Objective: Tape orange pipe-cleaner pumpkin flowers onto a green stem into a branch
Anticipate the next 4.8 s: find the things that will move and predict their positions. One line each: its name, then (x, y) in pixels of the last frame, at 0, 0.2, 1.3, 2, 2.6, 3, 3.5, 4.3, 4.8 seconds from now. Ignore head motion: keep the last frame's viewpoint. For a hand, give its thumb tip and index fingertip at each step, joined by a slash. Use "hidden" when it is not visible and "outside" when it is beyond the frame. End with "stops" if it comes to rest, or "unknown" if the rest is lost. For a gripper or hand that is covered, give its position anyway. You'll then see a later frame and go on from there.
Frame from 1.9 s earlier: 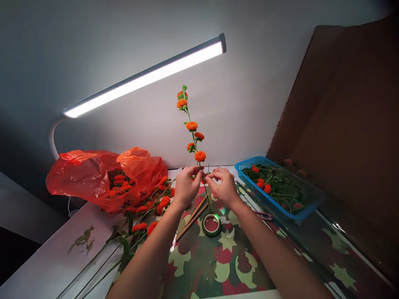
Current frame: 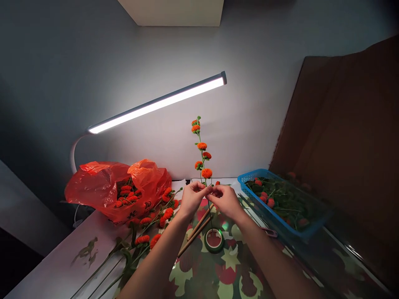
orange pipe-cleaner flower branch: (204, 164) (203, 164) (197, 163) (199, 166) (199, 168) (200, 169) (197, 167) (197, 172) (198, 173)
left hand: (214, 187)/(206, 191) (214, 187)/(207, 192) (207, 185)/(205, 186) (208, 185)/(202, 187) (209, 187)/(202, 188) (211, 187)/(204, 189) (205, 186)/(209, 183) (211, 187)/(205, 191) (212, 186)/(205, 190)

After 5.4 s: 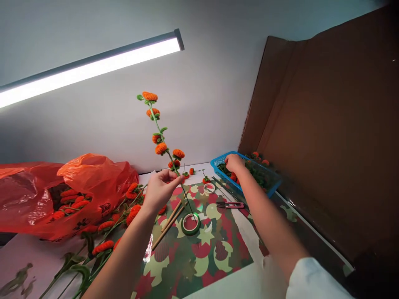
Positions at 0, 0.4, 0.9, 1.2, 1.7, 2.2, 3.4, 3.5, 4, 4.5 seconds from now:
orange pipe-cleaner flower branch: (169, 155) (172, 156) (167, 159) (167, 163) (170, 165) (177, 166) (180, 165) (174, 163) (171, 163) (161, 161)
green pipe-cleaner leaf: hidden (225, 151) (192, 168) (191, 172) (191, 173) (197, 174) (185, 192) (178, 213) (171, 235) (171, 235)
left hand: (186, 177)/(178, 182) (187, 179)/(179, 183) (187, 177)/(180, 182) (187, 178)/(181, 182) (189, 181)/(184, 184) (190, 184)/(183, 187) (191, 187)/(185, 188) (190, 185)/(184, 187) (190, 183)/(182, 187) (181, 175)/(174, 182)
right hand: (225, 167)/(224, 165) (223, 156)/(225, 157) (191, 164)/(193, 165) (190, 167)/(189, 168) (190, 168)/(187, 168) (193, 167)/(195, 172) (180, 196)/(182, 198) (175, 207)/(175, 200) (187, 189)/(187, 180) (182, 184)/(180, 188)

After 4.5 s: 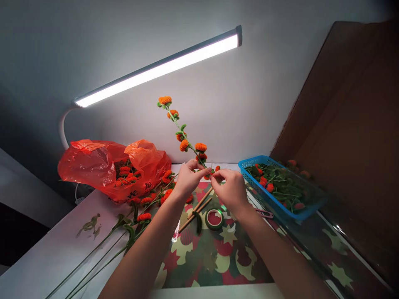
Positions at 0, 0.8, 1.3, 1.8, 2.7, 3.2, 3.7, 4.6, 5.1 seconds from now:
orange pipe-cleaner flower branch: (196, 153) (204, 145) (218, 133) (218, 134) (205, 140) (203, 140) (196, 143) (178, 151) (191, 146)
green pipe-cleaner leaf: (199, 222) (199, 222) (200, 227) (210, 202) (205, 165) (204, 166) (200, 166) (194, 173) (216, 156)
left hand: (212, 169)/(205, 174) (210, 172)/(211, 174) (199, 224)/(199, 216) (212, 198)/(212, 194) (214, 168)/(212, 165) (214, 168)/(211, 164) (212, 169)/(212, 163) (208, 179)/(208, 173) (216, 167)/(215, 171)
right hand: (212, 177)/(210, 181) (220, 171)/(218, 172) (230, 163)/(230, 164) (230, 162)/(230, 164) (218, 169)/(219, 170) (217, 170)/(217, 171) (214, 172)/(215, 174) (211, 178)/(209, 180) (215, 167)/(215, 169)

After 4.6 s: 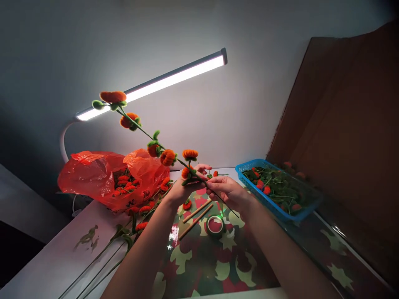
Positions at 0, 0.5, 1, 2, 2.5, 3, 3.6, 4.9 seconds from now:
orange pipe-cleaner flower branch: (175, 159) (188, 153) (191, 161) (194, 163) (196, 164) (196, 165) (192, 164) (201, 166)
green pipe-cleaner leaf: (191, 179) (210, 163) (214, 167) (215, 168) (214, 167) (212, 168) (207, 168) (210, 171)
left hand: (205, 184)/(204, 179) (212, 172)/(211, 176) (215, 174)/(215, 181) (211, 176)/(210, 180) (216, 176)/(211, 181) (214, 175)/(211, 177) (209, 176)/(209, 177) (214, 177)/(210, 182)
right hand: (207, 184)/(206, 186) (211, 173)/(211, 174) (214, 177)/(214, 180) (213, 180)/(211, 184) (215, 180)/(213, 189) (215, 181)/(211, 187) (213, 182)/(209, 184) (211, 179)/(214, 182)

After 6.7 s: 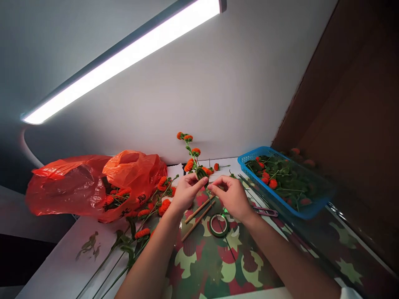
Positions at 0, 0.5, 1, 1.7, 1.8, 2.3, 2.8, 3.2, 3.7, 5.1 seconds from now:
orange pipe-cleaner flower branch: (196, 164) (198, 165) (200, 166) (208, 155) (207, 148) (197, 148) (197, 156) (192, 156) (196, 158) (207, 152)
left hand: (208, 179)/(201, 187) (212, 183)/(206, 189) (206, 180)/(207, 182) (207, 178)/(209, 174) (209, 176)/(212, 173) (209, 176)/(212, 175) (209, 177)/(213, 178) (207, 189)/(208, 193) (207, 182)/(206, 168) (215, 179)/(214, 178)
right hand: (208, 186)/(211, 190) (214, 187)/(212, 188) (208, 188)/(211, 187) (212, 183)/(215, 185) (215, 183)/(215, 185) (211, 183)/(214, 185) (210, 185)/(213, 186) (210, 197)/(208, 196) (213, 186)/(216, 191) (216, 177)/(216, 182)

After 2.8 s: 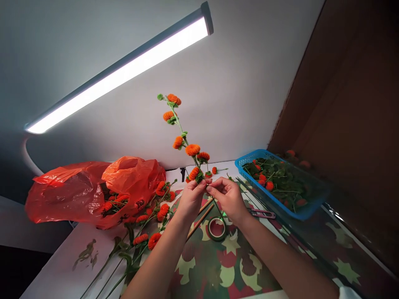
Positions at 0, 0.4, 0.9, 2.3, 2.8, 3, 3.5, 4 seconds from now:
orange pipe-cleaner flower branch: (195, 160) (190, 161) (193, 162) (204, 157) (192, 166) (194, 166) (196, 158) (194, 159)
green pipe-cleaner leaf: hidden hidden hidden (200, 174) (209, 178) (208, 179) hidden hidden
left hand: (207, 180)/(210, 182) (204, 192)/(206, 196) (205, 186)/(204, 172) (212, 182)/(212, 181) (207, 181)/(209, 188) (209, 181)/(212, 184) (210, 182)/(218, 187) (209, 182)/(212, 189)
right hand: (207, 188)/(210, 189) (208, 200)/(206, 199) (210, 190)/(213, 194) (213, 180)/(214, 185) (209, 186)/(207, 188) (209, 186)/(210, 189) (217, 188)/(210, 188) (210, 183)/(211, 184)

